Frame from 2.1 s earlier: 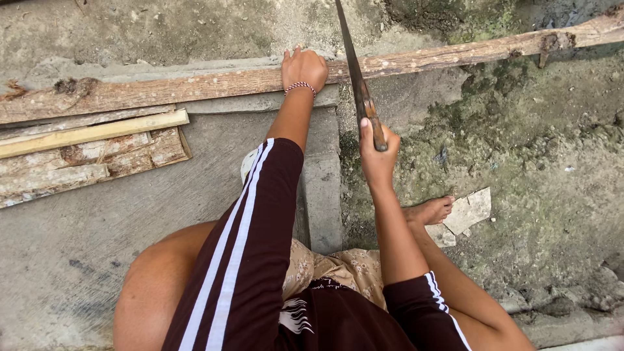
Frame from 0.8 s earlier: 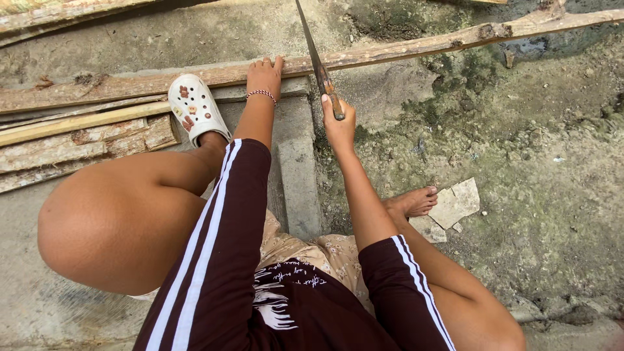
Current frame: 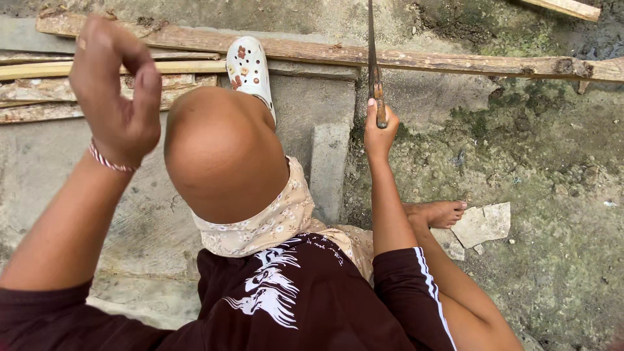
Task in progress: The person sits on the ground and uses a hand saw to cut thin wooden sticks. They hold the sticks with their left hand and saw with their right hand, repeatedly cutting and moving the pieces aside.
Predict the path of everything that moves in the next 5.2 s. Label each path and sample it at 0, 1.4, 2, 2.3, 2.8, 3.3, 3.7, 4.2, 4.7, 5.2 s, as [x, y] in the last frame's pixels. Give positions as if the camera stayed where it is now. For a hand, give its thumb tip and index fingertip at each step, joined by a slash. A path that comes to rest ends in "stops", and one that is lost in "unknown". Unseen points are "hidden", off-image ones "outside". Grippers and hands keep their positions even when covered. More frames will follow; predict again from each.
hand saw with wooden handle: [373, 66] [381, 102] [384, 80] [372, 75] [370, 74] [361, 88] [358, 102] [357, 110] [354, 114] [357, 110]
long bark-covered wooden stick: [351, 56] [351, 56] [364, 70] [359, 70] [362, 69] [345, 65] [342, 69] [342, 67] [342, 68] [345, 64]
left hand: [189, 84]/[172, 78] [308, 120]/[307, 104] [359, 76]/[360, 61] [352, 75]/[352, 62] [333, 60]/[335, 44] [330, 65]/[333, 51] [329, 73]/[332, 56] stops
right hand: [371, 100]/[370, 120] [387, 132]/[383, 145] [399, 112]/[394, 131] [389, 104]/[385, 122] [384, 103]/[379, 120] [361, 125]/[357, 144] [353, 140]/[348, 157] [352, 146]/[346, 164] [350, 152]/[344, 168] [350, 151]/[345, 168]

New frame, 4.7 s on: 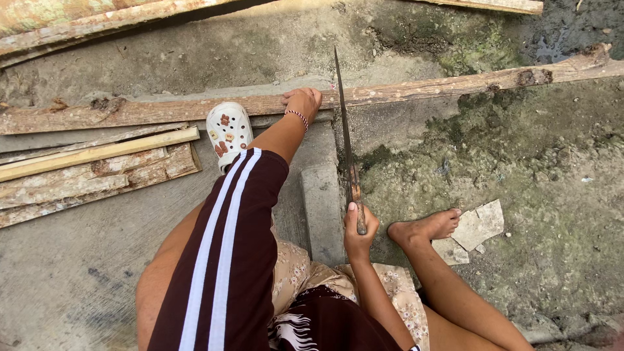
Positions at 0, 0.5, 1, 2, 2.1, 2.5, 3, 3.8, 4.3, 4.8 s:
hand saw with wooden handle: [349, 154] [351, 149] [351, 157] [354, 147] [349, 124] [357, 141] [358, 148] [349, 102] stops
right hand: [352, 194]/[349, 210] [352, 193]/[350, 209] [352, 201]/[348, 217] [352, 183]/[350, 200] [350, 164]/[349, 182] [357, 176]/[357, 194] [361, 189]/[360, 207] [353, 141]/[354, 161] [353, 150]/[353, 168] [350, 147]/[351, 165]

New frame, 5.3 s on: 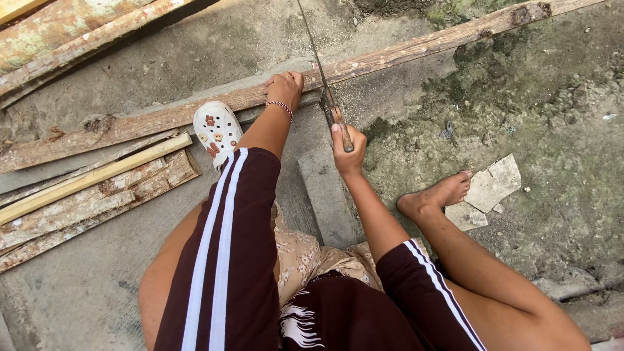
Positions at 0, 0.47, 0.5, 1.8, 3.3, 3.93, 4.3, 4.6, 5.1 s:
hand saw with wooden handle: [327, 88] [325, 85] [322, 81] [336, 148] [328, 107] [344, 143] [327, 97] [336, 106] [337, 119]
right hand: [336, 136]/[340, 153] [335, 128]/[339, 146] [333, 127]/[338, 144] [344, 191]/[344, 208] [338, 149]/[345, 169] [353, 184]/[355, 204] [336, 138]/[343, 159] [346, 153]/[347, 171] [347, 162]/[350, 182]

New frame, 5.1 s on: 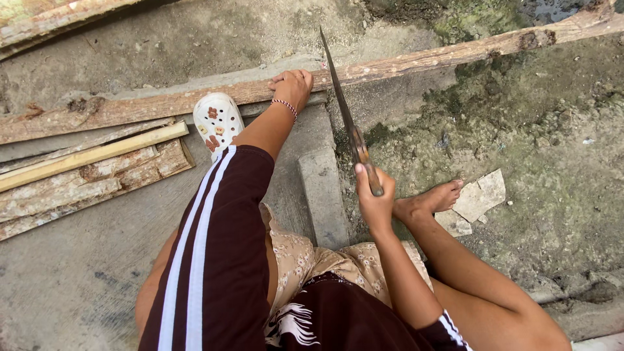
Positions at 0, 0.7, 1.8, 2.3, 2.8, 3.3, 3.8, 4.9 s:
hand saw with wooden handle: [350, 125] [335, 71] [338, 82] [338, 79] [336, 87] [332, 102] [336, 96] [333, 86]
right hand: [357, 168]/[358, 188] [337, 115]/[342, 135] [343, 134]/[348, 154] [340, 122]/[345, 142] [340, 131]/[344, 150] [339, 144]/[341, 158] [342, 145]/[343, 161] [338, 132]/[341, 151]

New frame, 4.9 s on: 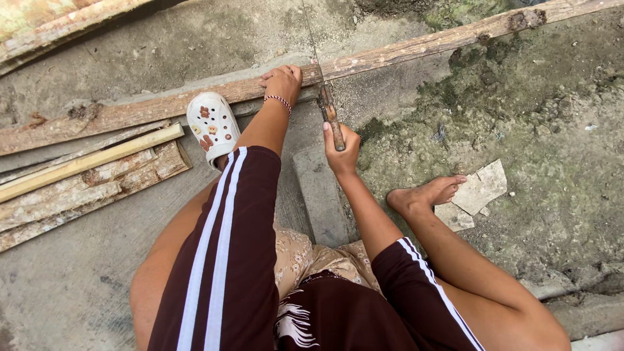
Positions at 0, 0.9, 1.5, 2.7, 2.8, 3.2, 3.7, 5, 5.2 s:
hand saw with wooden handle: [323, 86] [332, 120] [330, 106] [323, 94] [331, 99] [321, 80] [322, 91] [334, 123] [337, 128]
right hand: [330, 132]/[334, 150] [338, 171]/[341, 187] [333, 154]/[337, 172] [330, 132]/[336, 151] [335, 150]/[340, 169] [328, 122]/[334, 141] [327, 131]/[331, 150] [338, 163]/[344, 182] [343, 171]/[347, 190]

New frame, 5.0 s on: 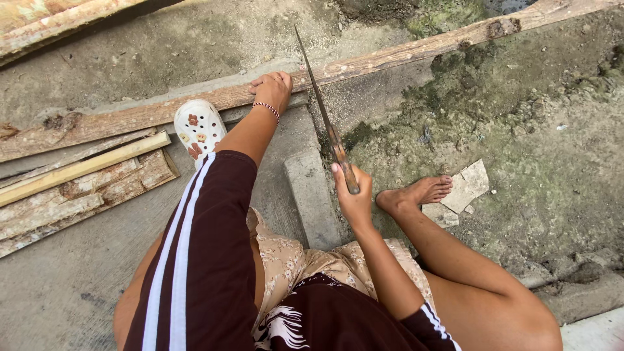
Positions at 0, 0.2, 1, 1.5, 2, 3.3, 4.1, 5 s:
hand saw with wooden handle: [328, 125] [330, 130] [312, 95] [315, 92] [316, 89] [329, 135] [315, 90] [318, 94]
right hand: [333, 164]/[338, 183] [337, 172]/[340, 190] [321, 141]/[326, 159] [322, 135]/[326, 152] [322, 131]/[326, 147] [335, 178]/[337, 193] [324, 132]/[327, 146] [324, 141]/[326, 155]

